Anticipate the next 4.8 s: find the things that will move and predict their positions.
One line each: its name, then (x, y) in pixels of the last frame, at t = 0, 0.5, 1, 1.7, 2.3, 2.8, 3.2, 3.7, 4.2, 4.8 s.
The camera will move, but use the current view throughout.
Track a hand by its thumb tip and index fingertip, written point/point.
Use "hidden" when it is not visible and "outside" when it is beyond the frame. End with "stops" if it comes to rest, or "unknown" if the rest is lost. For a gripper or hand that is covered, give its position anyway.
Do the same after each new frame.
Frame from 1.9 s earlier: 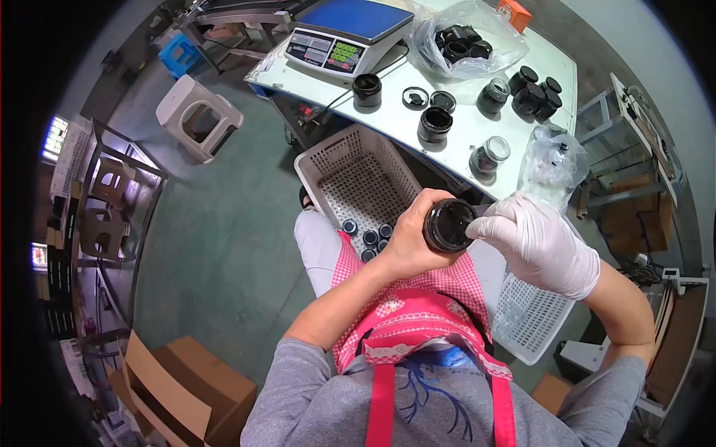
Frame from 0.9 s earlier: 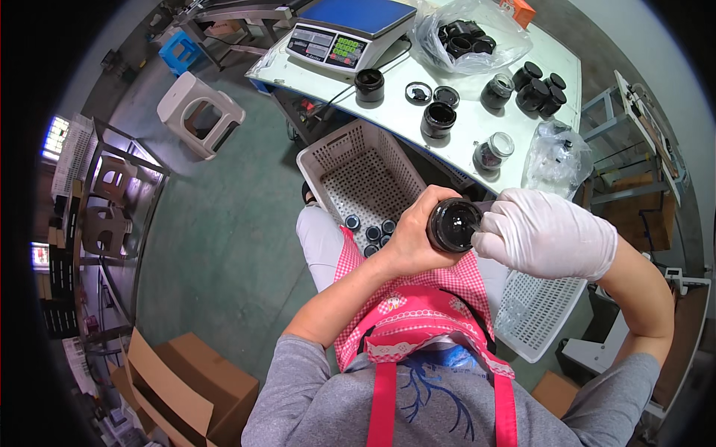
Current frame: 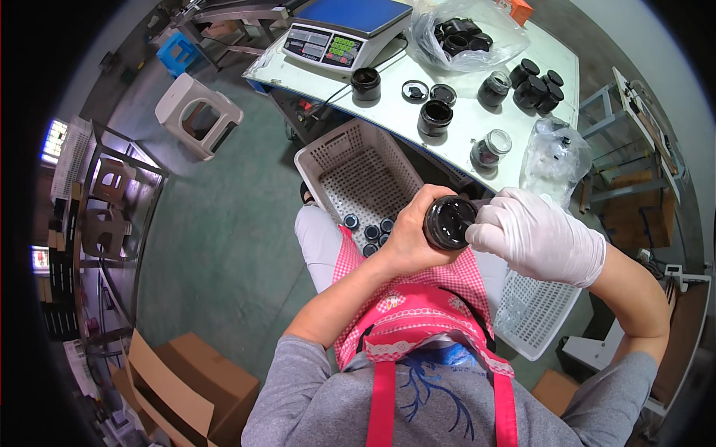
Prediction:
right hand: (501, 242)/(485, 239) (486, 222)/(488, 229) (495, 251)/(484, 243) (491, 244)/(485, 241) (478, 217)/(479, 227) (501, 250)/(489, 242) (486, 227)/(486, 224) (486, 247)/(479, 244) (495, 240)/(488, 236) (500, 232)/(485, 228)

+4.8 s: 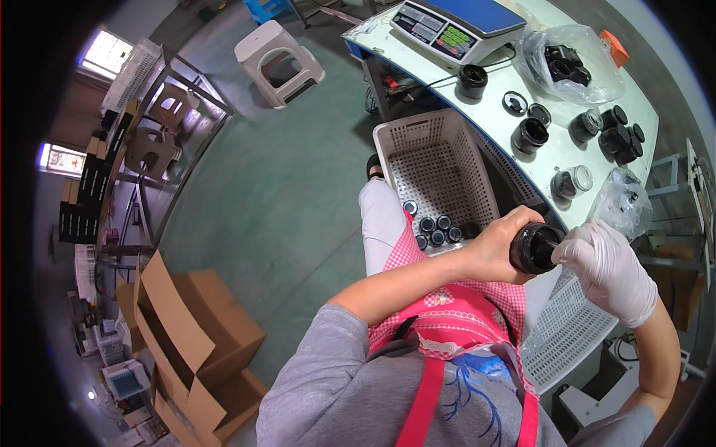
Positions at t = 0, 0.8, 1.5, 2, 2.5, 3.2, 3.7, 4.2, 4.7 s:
dark open jar of black paste: (536, 248) (523, 253) (514, 251) (504, 246) (344, 212) (270, 222) (276, 225) (282, 210) (299, 150)
clear stirring rod: (553, 246) (542, 245) (532, 243) (532, 239) (347, 188) (264, 203) (272, 203) (276, 183) (284, 127)
left hand: (539, 272)/(546, 226) (520, 280)/(536, 230) (516, 279)/(528, 225) (511, 272)/(517, 219) (377, 231)/(337, 182) (296, 226)/(263, 203) (303, 233)/(270, 206) (312, 219)/(277, 189) (331, 158)/(304, 132)
right hand: (575, 263)/(568, 256) (561, 280)/(552, 266) (544, 248)/(546, 244) (536, 258)/(529, 230) (415, 208)/(420, 202) (385, 203)/(392, 202) (395, 176)/(397, 192) (425, 189)/(421, 204) (391, 138)/(372, 156)

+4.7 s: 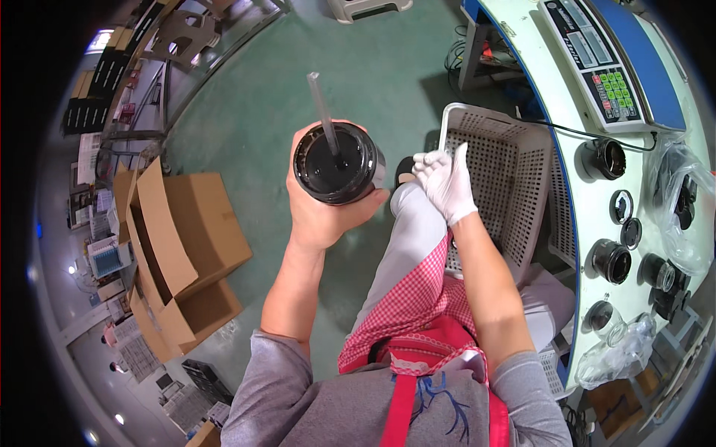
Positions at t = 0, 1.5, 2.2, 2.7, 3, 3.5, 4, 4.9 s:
dark open jar of black paste: (338, 163) outside outside outside (455, 75) (401, 254) (311, 327) (325, 261)
clear stirring rod: (323, 114) hidden outside outside (470, 42) (421, 194) (303, 292) (329, 223)
right hand: (466, 144)/(434, 161) (557, 141)/(499, 117) (537, 168)/(492, 162) (529, 215)/(491, 209) (533, 234)/(503, 225) (495, 253)/(501, 235) (483, 241)/(498, 233) (484, 301)/(489, 280)

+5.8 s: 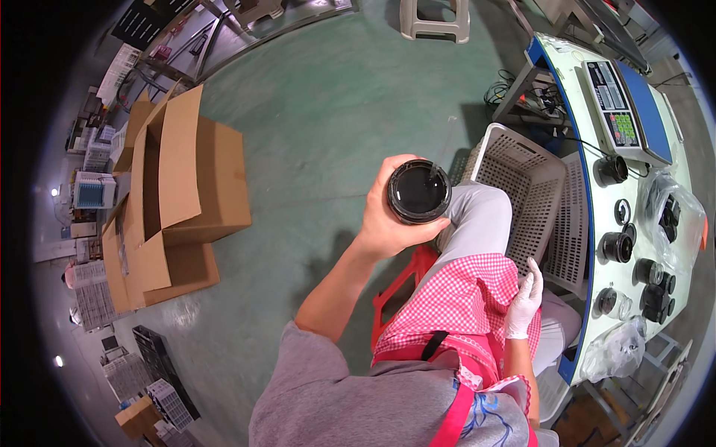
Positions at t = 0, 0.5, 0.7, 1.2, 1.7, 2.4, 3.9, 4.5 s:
dark open jar of black paste: (418, 191) (421, 187) (400, 187) (359, 169) (364, 178) (372, 193) (395, 151) (422, 124)
clear stirring rod: (443, 149) (449, 138) (424, 136) (375, 119) (383, 128) (395, 143) (382, 103) (407, 78)
left hand: (447, 224)/(423, 164) (449, 220)/(423, 159) (427, 216)/(398, 157) (386, 193)/(354, 144) unknown
right hand: (531, 275)/(531, 262) (532, 274)/(532, 261) (533, 271)/(531, 258) (534, 259)/(529, 250) (535, 263)/(531, 253) (529, 262)/(525, 251) (481, 166)/(481, 161) (469, 176)/(466, 173)

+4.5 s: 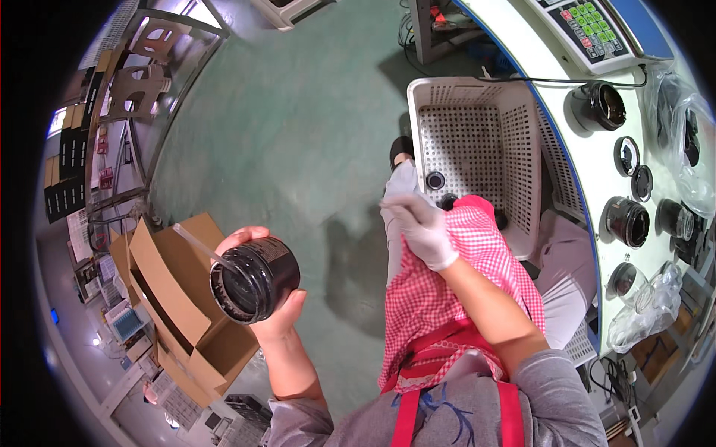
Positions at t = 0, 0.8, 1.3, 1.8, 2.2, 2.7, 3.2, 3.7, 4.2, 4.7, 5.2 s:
dark open jar of black paste: (254, 279) (282, 297) (322, 369) (511, 389) (551, 392) (561, 378) (572, 371) (571, 373) (570, 378) (582, 369) (584, 371)
clear stirring rod: (202, 247) (236, 254) (293, 335) (554, 368) (585, 382) (576, 421) (583, 412) (587, 419) (580, 429) (601, 417) (599, 412)
left hand: (304, 287)/(242, 231) (333, 314)/(267, 247) (376, 376)/(317, 332) (512, 397)/(537, 377) (540, 404)/(573, 384) (551, 392)/(583, 368) (562, 384)/(594, 361) (556, 390)/(592, 364) (557, 393)/(593, 367) (567, 387)/(603, 354) (567, 389)/(603, 358)
right hand: (390, 204)/(386, 201) (353, 355)/(351, 344) (386, 328)/(385, 310) (608, 358)/(587, 331) (613, 411)/(609, 381) (580, 424)/(586, 416) (583, 418)/(588, 421) (598, 419)/(595, 414) (583, 428)/(589, 429) (602, 419)/(608, 418) (614, 413)/(610, 408)

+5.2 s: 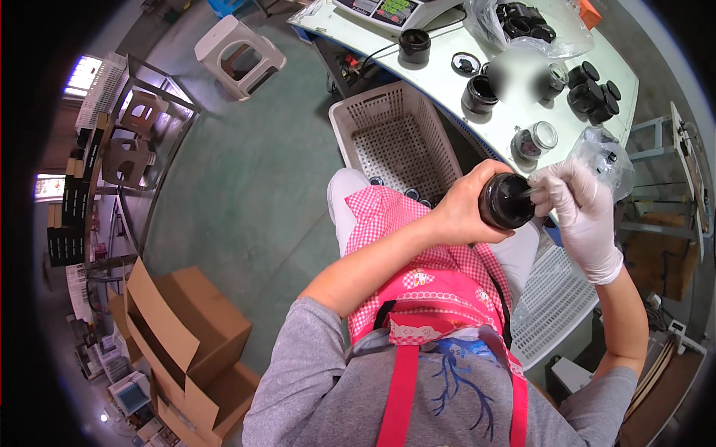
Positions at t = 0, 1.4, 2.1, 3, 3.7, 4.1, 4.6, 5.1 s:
dark open jar of black paste: (507, 201) (506, 208) (507, 208) (502, 204) (507, 185) (502, 131) (512, 118) (514, 118)
clear stirring rod: (530, 193) (532, 207) (533, 202) (534, 208) (533, 195) (552, 143) (546, 135) (551, 137)
left hand: (510, 234)/(512, 175) (511, 241)/(516, 184) (512, 242)/(516, 185) (510, 240)/(514, 181) (513, 219)/(516, 164) (511, 165)/(510, 114) (512, 147)/(521, 105) (506, 138)/(522, 101)
right hand: (547, 179)/(541, 183) (541, 213)/(542, 203) (543, 212)/(546, 200) (546, 222)/(547, 209) (545, 227)/(543, 206) (544, 184)/(560, 147) (533, 164)/(554, 134) (537, 164)/(560, 140)

